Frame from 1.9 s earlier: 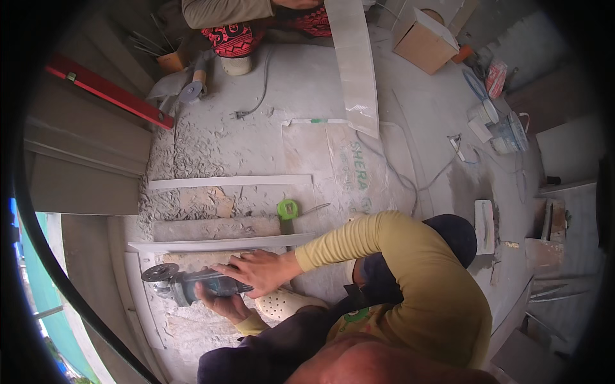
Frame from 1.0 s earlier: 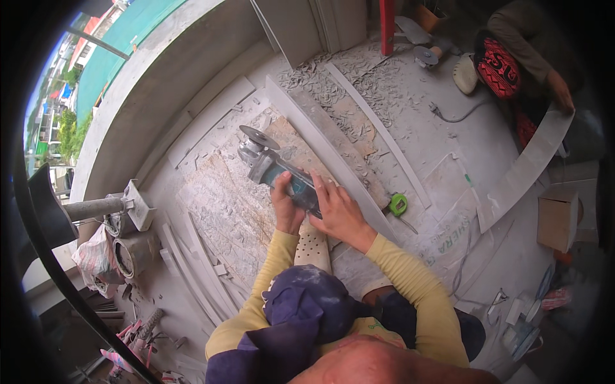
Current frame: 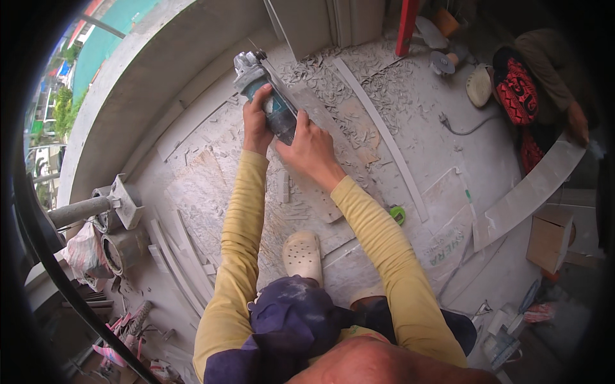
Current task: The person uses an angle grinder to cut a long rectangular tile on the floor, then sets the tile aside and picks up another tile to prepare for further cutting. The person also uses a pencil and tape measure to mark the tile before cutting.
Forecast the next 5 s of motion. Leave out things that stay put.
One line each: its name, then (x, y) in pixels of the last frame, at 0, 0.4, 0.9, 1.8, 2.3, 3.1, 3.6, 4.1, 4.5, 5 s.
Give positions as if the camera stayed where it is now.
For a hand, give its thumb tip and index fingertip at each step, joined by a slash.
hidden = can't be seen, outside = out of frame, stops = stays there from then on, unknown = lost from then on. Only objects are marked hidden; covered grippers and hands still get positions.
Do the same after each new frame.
left hand: (267, 87)/(273, 86) (267, 83)/(273, 84) (268, 88)/(272, 87) (270, 87)/(273, 88) (271, 89)/(275, 89) (278, 99)/(280, 98) (271, 91)/(276, 91) (268, 83)/(273, 85) (268, 83)/(273, 85) (272, 88)/(276, 89)

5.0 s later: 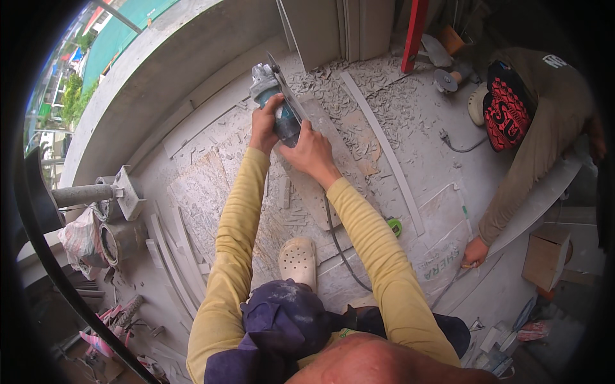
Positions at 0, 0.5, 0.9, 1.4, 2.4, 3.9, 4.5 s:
teal angle grinder: (275, 104) (272, 101) (276, 106) (280, 115) (275, 104) (280, 113) (284, 120)
left hand: (280, 96)/(284, 97) (279, 92)/(283, 95) (282, 98)/(286, 100) (288, 108)/(290, 108) (280, 96)/(284, 98) (286, 106)/(289, 107) (290, 114)/(293, 115)
right hand: (283, 146)/(304, 129) (279, 142)/(301, 126) (283, 149)/(305, 131) (290, 159)/(312, 140) (282, 146)/(303, 130) (289, 157)/(309, 138) (292, 165)/(313, 147)

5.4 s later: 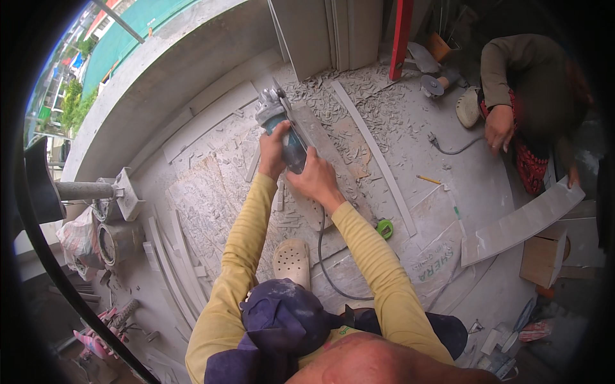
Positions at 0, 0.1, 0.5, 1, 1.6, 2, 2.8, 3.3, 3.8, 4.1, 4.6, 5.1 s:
teal angle grinder: (281, 130) (279, 127) (277, 120) (275, 118) (278, 123) (279, 127) (280, 131) (284, 137) (280, 129) (279, 129) (281, 133) (285, 140)
left hand: (285, 122)/(290, 123) (283, 120)/(289, 121) (283, 114)/(286, 115) (281, 112)/(285, 113) (284, 116)/(287, 117) (283, 120)/(289, 122) (285, 124)/(291, 124) (291, 130)/(293, 129) (283, 121)/(290, 122) (286, 122)/(290, 123) (288, 126)/(291, 126) (293, 133)/(293, 131)
right hand: (289, 172)/(309, 155) (288, 170)/(308, 152) (286, 162)/(305, 146) (283, 161)/(304, 144) (286, 165)/(307, 146) (289, 171)/(309, 152) (289, 174)/(309, 155) (295, 178)/(312, 159) (288, 171)/(308, 153) (287, 170)/(308, 153) (291, 175)/(309, 159) (296, 182)/(314, 164)

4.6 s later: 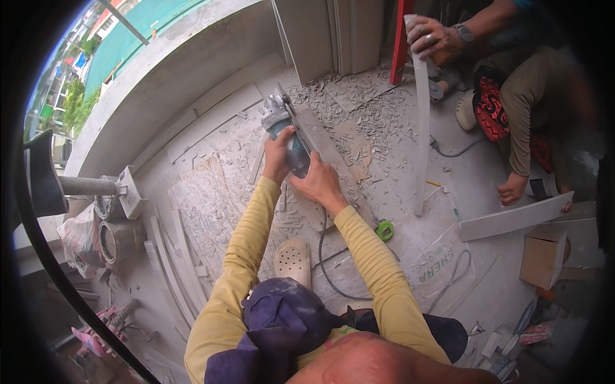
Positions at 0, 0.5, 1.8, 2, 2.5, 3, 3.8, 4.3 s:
teal angle grinder: (284, 134) (288, 142) (289, 141) (290, 144) (291, 147) (295, 151) (290, 143) (294, 150)
left hand: (291, 128)/(294, 128) (296, 135)/(296, 133) (295, 135)/(296, 133) (297, 138)/(297, 136) (297, 139)/(300, 137) (303, 146)/(302, 141) (296, 136)/(298, 135) (298, 143)/(301, 141)
right hand: (294, 176)/(311, 160) (298, 182)/(316, 166) (298, 184)/(316, 164) (299, 187)/(317, 166) (301, 188)/(321, 171) (305, 194)/(323, 175) (300, 185)/(318, 167) (303, 192)/(321, 174)

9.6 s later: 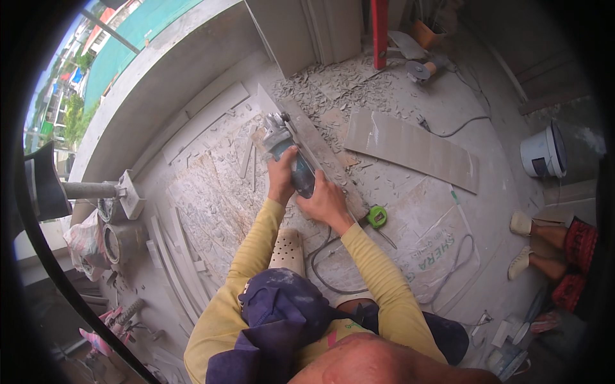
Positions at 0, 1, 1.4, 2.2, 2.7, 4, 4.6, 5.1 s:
teal angle grinder: (287, 155) (287, 152) (288, 156) (292, 162) (294, 165) (295, 166) (299, 172) (296, 167)
left hand: (294, 148)/(295, 146) (293, 146)/(293, 145) (295, 151)/(296, 149) (299, 156)/(301, 152) (303, 159)/(303, 157) (302, 159)/(304, 156) (307, 166)/(307, 162) (302, 162)/(305, 159)
right hand: (300, 196)/(317, 177) (298, 193)/(314, 175) (301, 198)/(318, 178) (304, 204)/(322, 181) (309, 208)/(325, 187) (308, 207)/(325, 187) (314, 214)/(329, 193) (309, 210)/(326, 190)

